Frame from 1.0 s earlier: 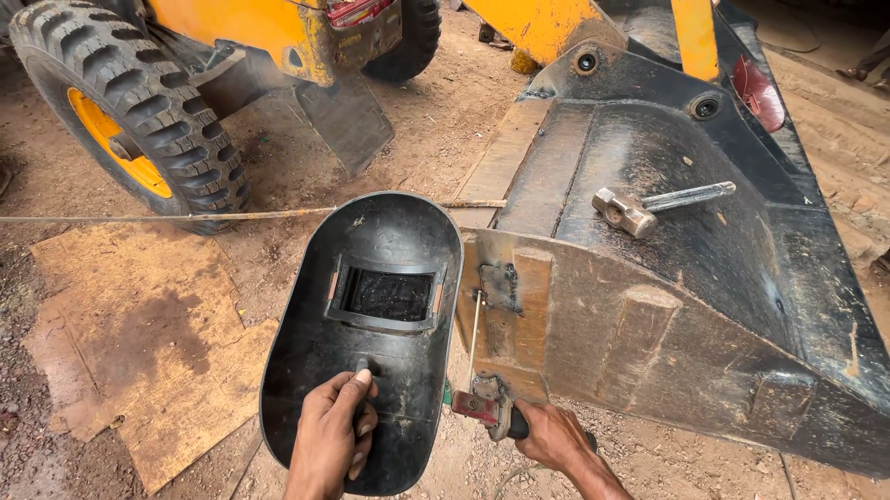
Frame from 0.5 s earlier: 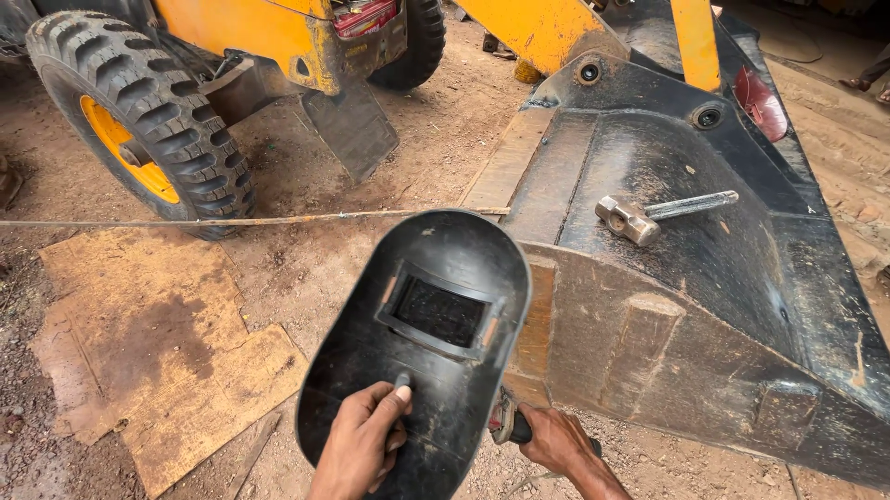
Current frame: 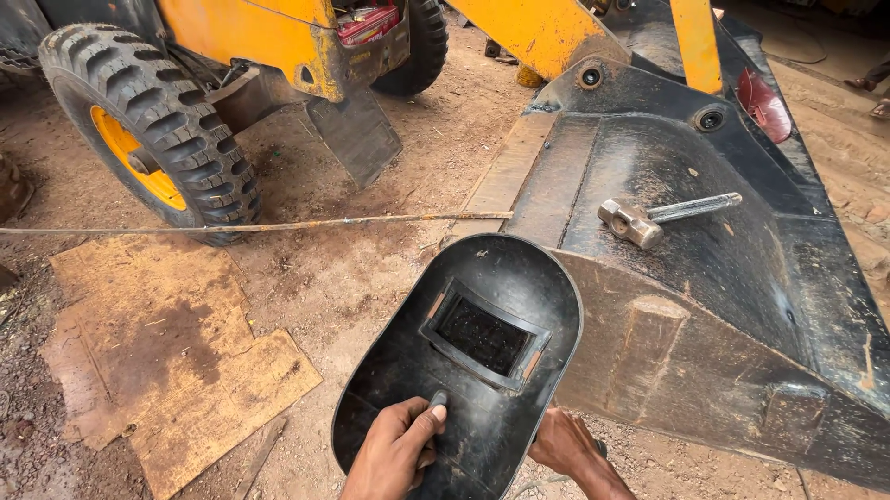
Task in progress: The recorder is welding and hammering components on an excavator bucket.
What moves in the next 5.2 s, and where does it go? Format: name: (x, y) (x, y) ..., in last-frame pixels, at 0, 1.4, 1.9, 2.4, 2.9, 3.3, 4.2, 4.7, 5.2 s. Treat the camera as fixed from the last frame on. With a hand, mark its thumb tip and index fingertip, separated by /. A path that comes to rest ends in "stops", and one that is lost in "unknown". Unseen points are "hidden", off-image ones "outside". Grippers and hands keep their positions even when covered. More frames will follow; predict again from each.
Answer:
black handheld welding shield: (459, 375) (450, 372) (456, 369) (387, 343) (402, 347) (459, 362) (396, 335) (402, 337) (447, 357)
welding electrode holder with rod: hidden (528, 429) (529, 429) (510, 421) (513, 418) (531, 426) (507, 422) (511, 418) (522, 423)
left hand: (442, 404)/(439, 437) (432, 401)/(430, 433) (440, 398)/(436, 433) (383, 371)/(392, 400) (392, 372)/(398, 402) (441, 392)/(439, 420) (389, 363)/(398, 392) (392, 363)/(400, 394) (429, 387)/(429, 415)
right hand: (526, 434)/(535, 434) (531, 437)/(523, 417) (528, 430)/(534, 429) (542, 443)/(528, 419) (538, 434)/(530, 419) (530, 428)/(532, 424) (539, 444)/(525, 419) (543, 443)/(526, 407) (533, 435)/(523, 416)

